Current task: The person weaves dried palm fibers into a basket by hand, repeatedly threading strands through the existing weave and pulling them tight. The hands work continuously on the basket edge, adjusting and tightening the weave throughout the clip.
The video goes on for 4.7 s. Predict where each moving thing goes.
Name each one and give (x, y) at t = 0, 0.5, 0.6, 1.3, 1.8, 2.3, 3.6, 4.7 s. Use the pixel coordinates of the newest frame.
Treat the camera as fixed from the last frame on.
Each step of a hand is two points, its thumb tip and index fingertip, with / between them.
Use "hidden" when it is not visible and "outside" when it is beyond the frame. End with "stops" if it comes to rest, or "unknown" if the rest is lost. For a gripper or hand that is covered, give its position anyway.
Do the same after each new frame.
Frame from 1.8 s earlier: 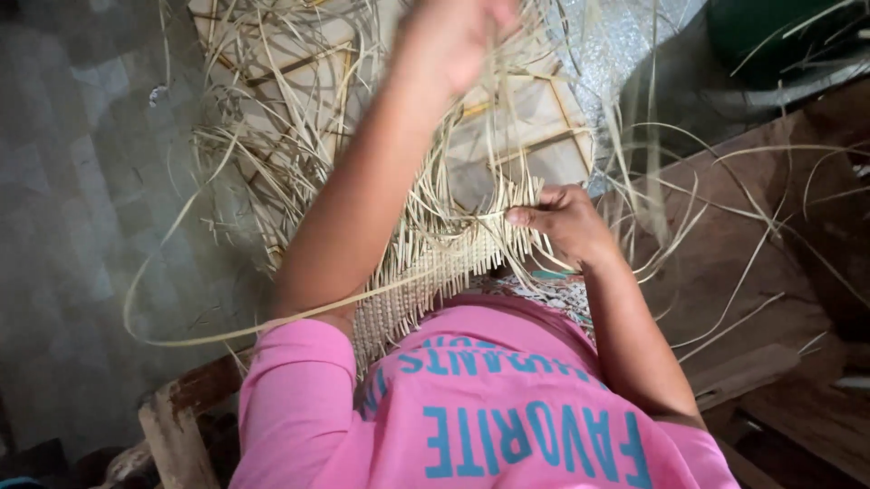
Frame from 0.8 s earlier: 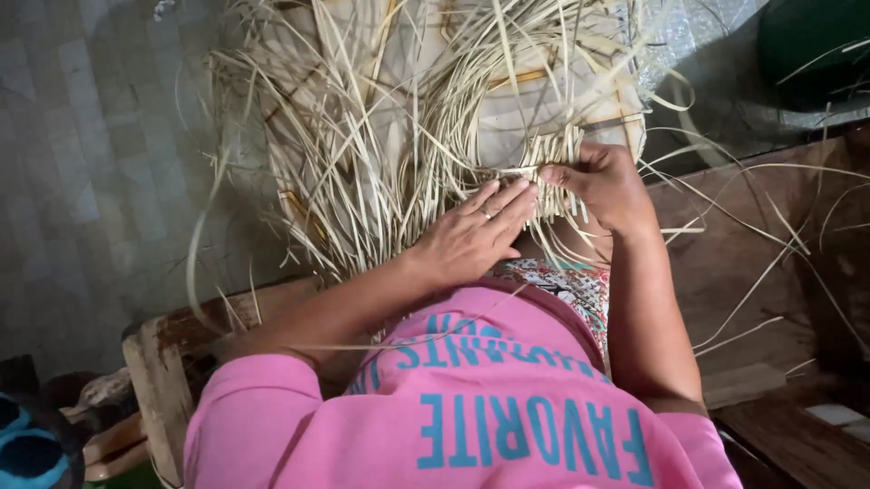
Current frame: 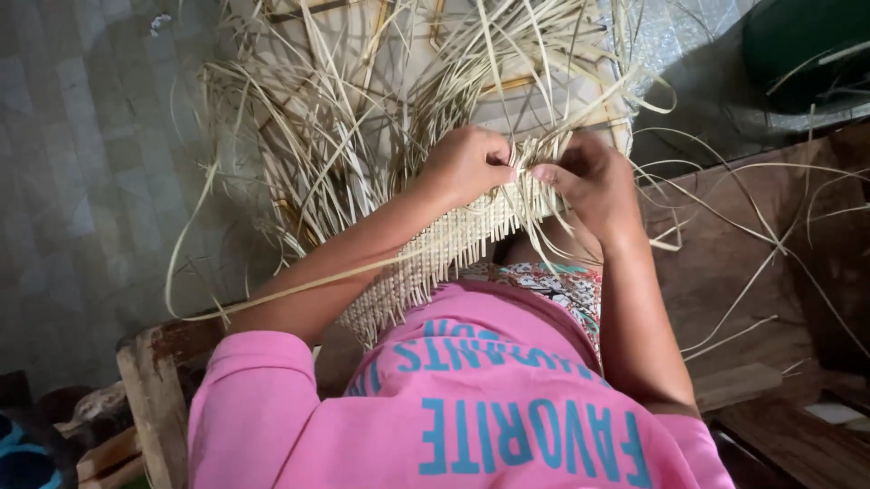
partly woven palm fiber basket: (446, 239) (435, 236) (434, 237) (436, 243) (436, 245) (439, 249) (458, 253) (463, 261)
left hand: (511, 176)/(506, 171) (491, 177)/(490, 184) (487, 177)/(490, 184) (491, 180)/(489, 186) (485, 181)/(493, 184) (493, 187)/(489, 192) (498, 198)/(499, 194) (503, 194)/(500, 193)
right hand: (534, 175)/(564, 167) (515, 178)/(511, 164) (514, 177)/(509, 163) (504, 172)/(517, 161) (506, 180)/(515, 172) (507, 179)/(516, 170) (511, 173)/(515, 172) (539, 208)/(544, 194)

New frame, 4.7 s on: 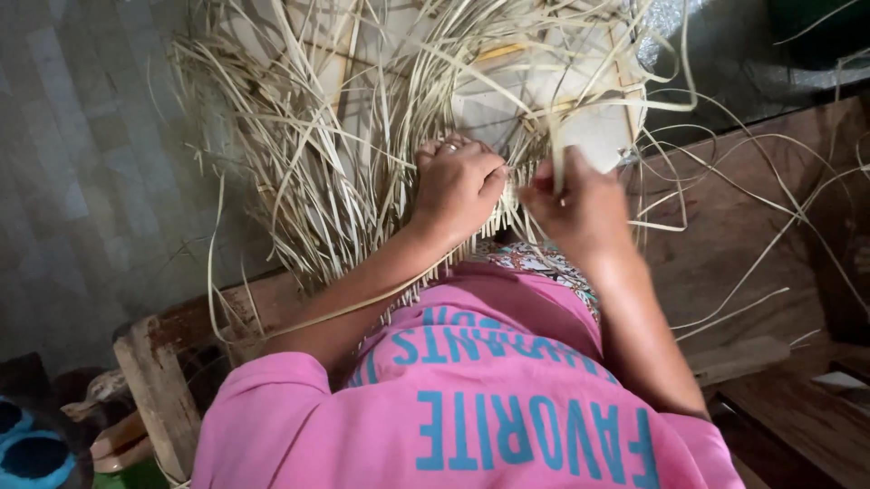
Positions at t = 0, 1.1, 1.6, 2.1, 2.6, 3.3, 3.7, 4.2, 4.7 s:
left hand: (500, 174)/(498, 173) (504, 174)/(507, 165) (500, 176)/(496, 173) (505, 193)/(497, 179) (509, 193)/(500, 185) (505, 176)/(497, 183) (505, 170)/(498, 178) (510, 185)/(497, 183) (508, 185)/(500, 182)
right hand: (539, 191)/(545, 176) (521, 185)/(522, 181) (513, 202)/(509, 200) (523, 146)/(516, 145) (531, 136)/(525, 135) (561, 161)/(556, 142) (530, 158)/(533, 134) (517, 162)/(515, 153) (507, 162)/(512, 157)

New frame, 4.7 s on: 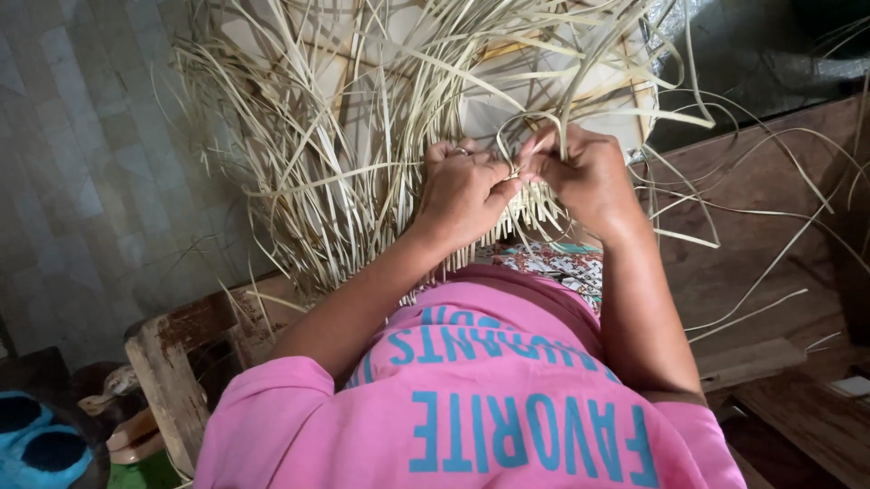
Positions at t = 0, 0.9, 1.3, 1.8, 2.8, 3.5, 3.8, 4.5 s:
right hand: (512, 165)/(518, 161) (526, 212)/(528, 204) (577, 183)/(587, 175) (528, 200)/(532, 194) (541, 157)/(531, 149) (549, 145)/(537, 139) (575, 146)/(558, 130) (557, 180)/(543, 173)

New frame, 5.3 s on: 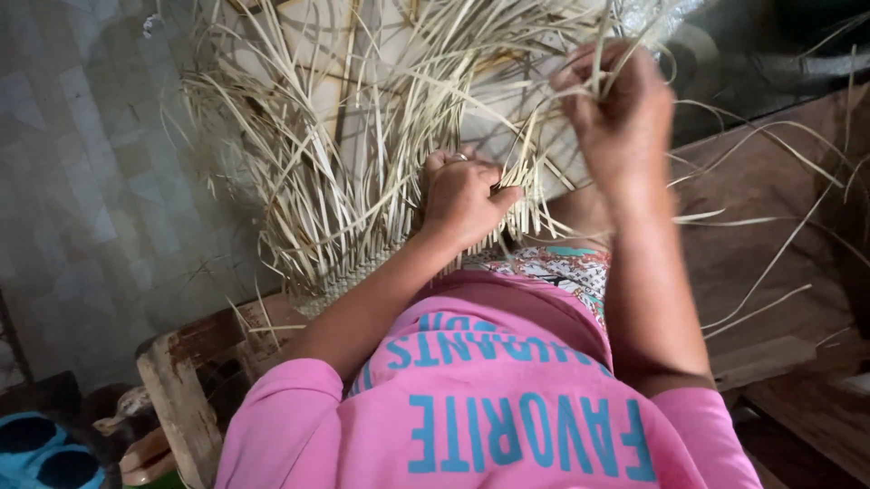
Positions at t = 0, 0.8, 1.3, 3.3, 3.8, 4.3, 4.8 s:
partly woven palm fiber basket: (473, 244) (476, 225) (456, 231) (420, 236) (422, 231) stops
left hand: (522, 187)/(494, 195) (513, 162)/(493, 168) (516, 162)/(495, 170) unknown
right hand: (572, 106)/(576, 83) (807, 58)/(767, 79) (563, 167)/(563, 150) (491, 179)/(504, 125) (492, 176)/(499, 142) (497, 166)/(512, 179) (497, 158)/(505, 166)

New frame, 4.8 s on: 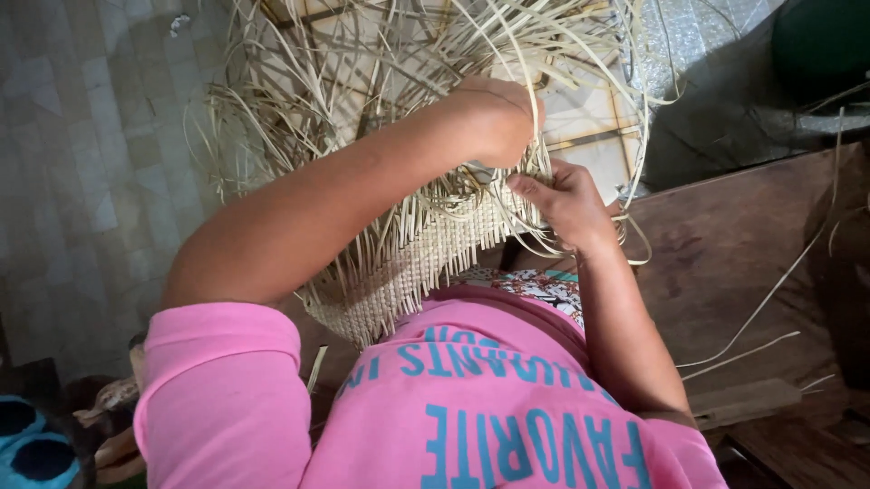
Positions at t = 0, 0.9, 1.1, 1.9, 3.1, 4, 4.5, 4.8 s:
left hand: (503, 148)/(511, 132) (475, 41)/(471, 41) (470, 25)/outside (505, 143)/(519, 115) outside (613, 28)/(613, 51) outside (515, 197)/(479, 200)
right hand: (510, 179)/(517, 188) (520, 180)/(524, 190) (518, 180)/(547, 208) (507, 190)/(516, 194) (509, 195)/(525, 202) (511, 195)/(522, 200) (547, 163)/(545, 181) (551, 153)/(541, 179)

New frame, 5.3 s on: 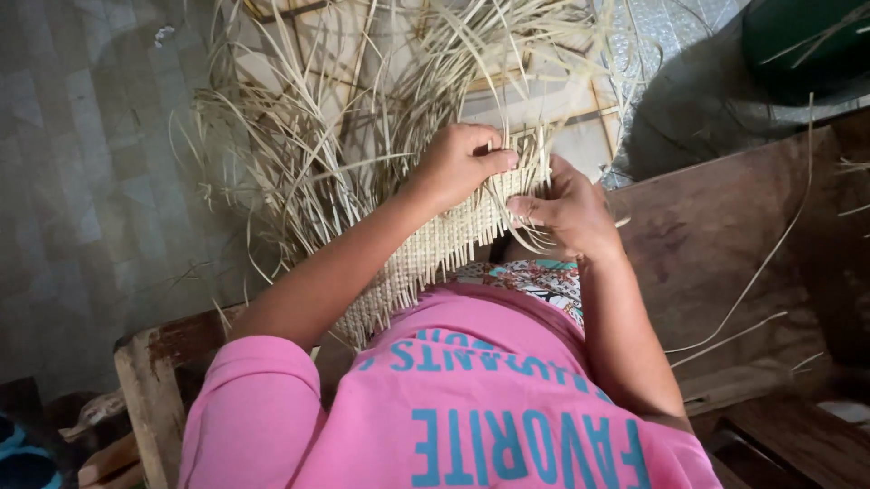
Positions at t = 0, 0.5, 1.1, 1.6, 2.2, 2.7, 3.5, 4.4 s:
partly woven palm fiber basket: (442, 238) (439, 243) (435, 245) (437, 250) (445, 238) (461, 231) (446, 245) (437, 251)
left hand: (518, 157)/(502, 161) (508, 140)/(499, 122) (507, 156)/(498, 161) (509, 146)/(507, 147) (511, 130)/(500, 140) (516, 170)/(523, 135) (501, 161)/(507, 134) (492, 178)/(514, 122)
right hand: (513, 200)/(525, 176) (513, 196)/(526, 185) (504, 202)/(520, 181) (511, 185)/(525, 165) (509, 190)/(519, 163) (518, 172)/(533, 158) (504, 231)/(507, 228) (501, 219)/(523, 215)

